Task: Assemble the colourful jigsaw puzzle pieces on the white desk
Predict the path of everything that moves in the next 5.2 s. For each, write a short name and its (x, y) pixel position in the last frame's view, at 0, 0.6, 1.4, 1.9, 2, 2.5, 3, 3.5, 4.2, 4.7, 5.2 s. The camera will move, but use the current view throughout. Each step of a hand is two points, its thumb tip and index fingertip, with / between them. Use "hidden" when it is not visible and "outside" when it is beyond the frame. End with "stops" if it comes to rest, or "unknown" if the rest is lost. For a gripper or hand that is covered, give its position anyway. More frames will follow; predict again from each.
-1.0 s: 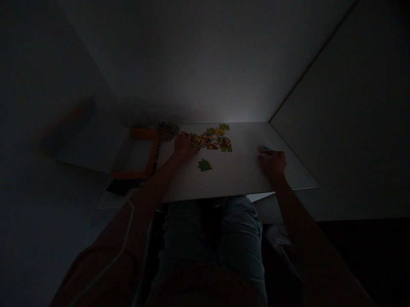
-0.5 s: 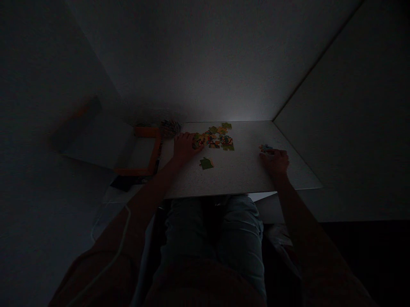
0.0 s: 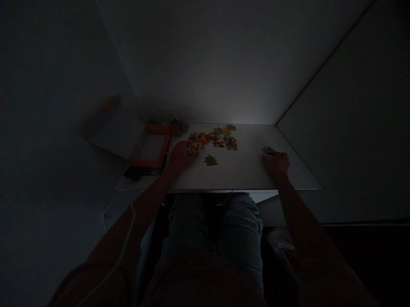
yellow and red patterned puzzle piece: (195, 148) (193, 159) (191, 160) (195, 159) (197, 157) (249, 148) (280, 148) (268, 151) stops
green puzzle piece: (190, 150) (187, 162) (186, 162) (188, 161) (188, 162) (189, 158) (191, 160) (189, 161) (189, 162) (189, 161) (196, 163)
pink and blue striped puzzle piece: hidden hidden hidden hidden hidden hidden hidden hidden (224, 147) (216, 159) (210, 162)
left hand: (199, 152)/(192, 143) (194, 165)/(186, 156) (195, 166)/(189, 157) (197, 166)/(190, 157) (197, 166)/(190, 156) (194, 160)/(189, 153) (190, 155)/(187, 156) (184, 153)/(183, 158) (195, 166)/(191, 155) (193, 166)/(192, 156) (198, 169)/(198, 157)
right hand: (264, 157)/(270, 154) (263, 159)/(270, 155) (195, 163)/(199, 154) (198, 162)/(200, 155) (202, 159)/(203, 150) (253, 157)/(259, 142) (281, 153)/(291, 150) (200, 162)/(198, 150) (228, 149)/(231, 149) (220, 159)/(221, 161) (214, 165)/(212, 159)

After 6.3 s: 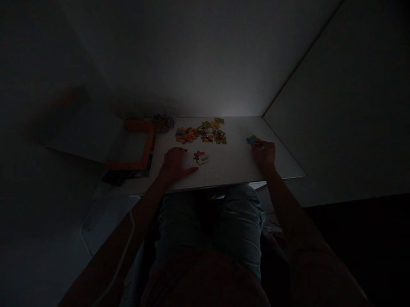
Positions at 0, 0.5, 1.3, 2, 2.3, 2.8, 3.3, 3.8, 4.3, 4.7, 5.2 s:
orange and black puzzle piece: hidden (223, 135) (216, 141) (204, 156) hidden hidden hidden hidden hidden hidden hidden
blue and cream puzzle piece: hidden hidden hidden (221, 131) (208, 153) (204, 159) (204, 159) (204, 159) (204, 159) hidden hidden
green and teal puzzle piece: hidden hidden hidden hidden (222, 141) (223, 140) (224, 140) (228, 137) (203, 169) (203, 169) hidden
left hand: (198, 167)/(190, 150) (199, 165)/(191, 150) (201, 165)/(194, 149) (201, 164)/(193, 148) (201, 166)/(193, 149) (200, 164)/(195, 149) (199, 160)/(191, 149) (198, 161)/(191, 149) (198, 164)/(191, 149) (195, 162)/(191, 149) (189, 157)/(189, 149)

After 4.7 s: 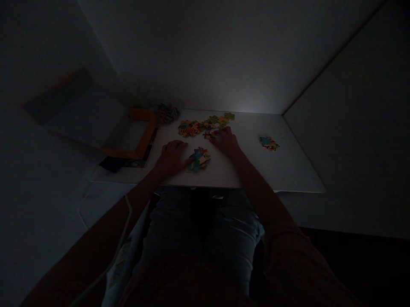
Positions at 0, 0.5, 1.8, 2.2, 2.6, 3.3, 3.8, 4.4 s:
cream and orange patterned puzzle piece: (209, 135) (210, 135) (199, 150) (199, 148) (199, 148) (199, 148) hidden hidden
orange and yellow puzzle piece: hidden hidden hidden hidden (191, 126) (183, 119) (196, 124) hidden
left hand: (192, 158)/(190, 145) (186, 153)/(188, 144) (195, 157)/(190, 143) (187, 147)/(185, 137) (195, 134)/(193, 123) (200, 134)/(187, 107) (204, 138)/(200, 118) (191, 133)/(184, 123)
right hand: (211, 140)/(215, 134) (213, 143)/(216, 132) (213, 151)/(210, 145) (224, 132)/(223, 131) (224, 131)/(224, 131) (221, 130)/(224, 131) (210, 132)/(211, 133) unknown

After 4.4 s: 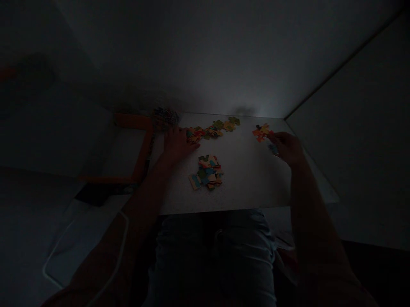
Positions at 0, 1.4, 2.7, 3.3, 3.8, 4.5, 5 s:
yellow, black and teal puzzle piece: hidden (214, 131) (210, 132) (249, 115) (262, 130) (279, 149) (279, 149)
bunch of colourful puzzle pieces: (194, 135) (196, 133) (198, 135) (196, 126) (199, 130) (199, 134) (197, 130)
red and green puzzle piece: hidden hidden hidden hidden hidden (212, 126) (209, 162)
left hand: (198, 144)/(188, 131) (198, 140)/(194, 130) (205, 133)/(203, 131) (197, 125)/(194, 123) (200, 127)/(198, 125) (206, 131)/(204, 127) (199, 127)/(197, 123)

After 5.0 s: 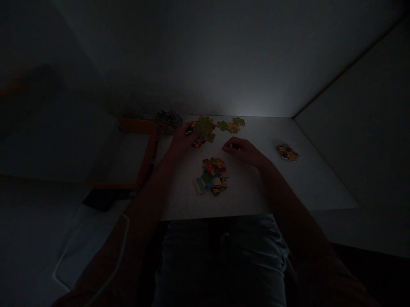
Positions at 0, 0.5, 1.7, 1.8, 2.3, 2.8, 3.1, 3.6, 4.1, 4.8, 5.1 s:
bunch of colourful puzzle pieces: (201, 132) (204, 139) (209, 141) (209, 141) (203, 130) (199, 125) (197, 124) stops
olive green puzzle piece: (204, 126) (219, 133) hidden hidden hidden hidden hidden hidden hidden hidden hidden
grey, teal and yellow puzzle piece: hidden hidden (218, 140) (218, 139) (230, 125) (230, 125) (228, 127) (227, 129) (226, 129) (263, 118) (290, 141)
left hand: (203, 129)/(200, 125) (214, 139)/(213, 133) (216, 151)/(217, 137) (215, 149)/(217, 137) (201, 135)/(199, 126) (198, 127)/(195, 125) (196, 125)/(196, 126) (196, 123)/(195, 126) (195, 121)/(194, 124) (196, 122)/(195, 125) (198, 123)/(197, 125)
right hand: (226, 148)/(226, 150) (224, 139)/(226, 138) (221, 142)/(223, 141) (223, 140)/(224, 139) (238, 129)/(237, 135) (238, 130)/(235, 135) (236, 132)/(235, 138) (235, 132)/(235, 139) (235, 133)/(234, 138) (273, 126)/(268, 130) (301, 145)/(300, 147)

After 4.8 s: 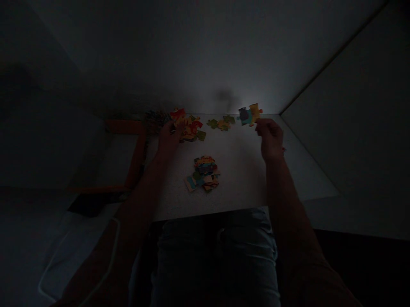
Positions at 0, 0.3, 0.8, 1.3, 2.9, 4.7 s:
bunch of colourful puzzle pieces: (183, 123) (185, 123) (194, 130) (189, 129) (192, 132) (193, 124)
grey, teal and yellow puzzle piece: (250, 115) (277, 137) (271, 143) (271, 143) hidden hidden
red and yellow puzzle piece: hidden hidden (204, 134) (218, 128) (271, 142) (271, 142)
left hand: (185, 122)/(185, 125) (187, 123)/(187, 124) (196, 129)/(194, 132) (192, 128)/(191, 129) (192, 131)/(189, 127) (188, 126)/(185, 126)
right hand: (260, 123)/(256, 127) (287, 140)/(287, 142) (223, 137)/(223, 135) (227, 130)/(227, 134) (214, 139)/(215, 140) (224, 125)/(224, 128)

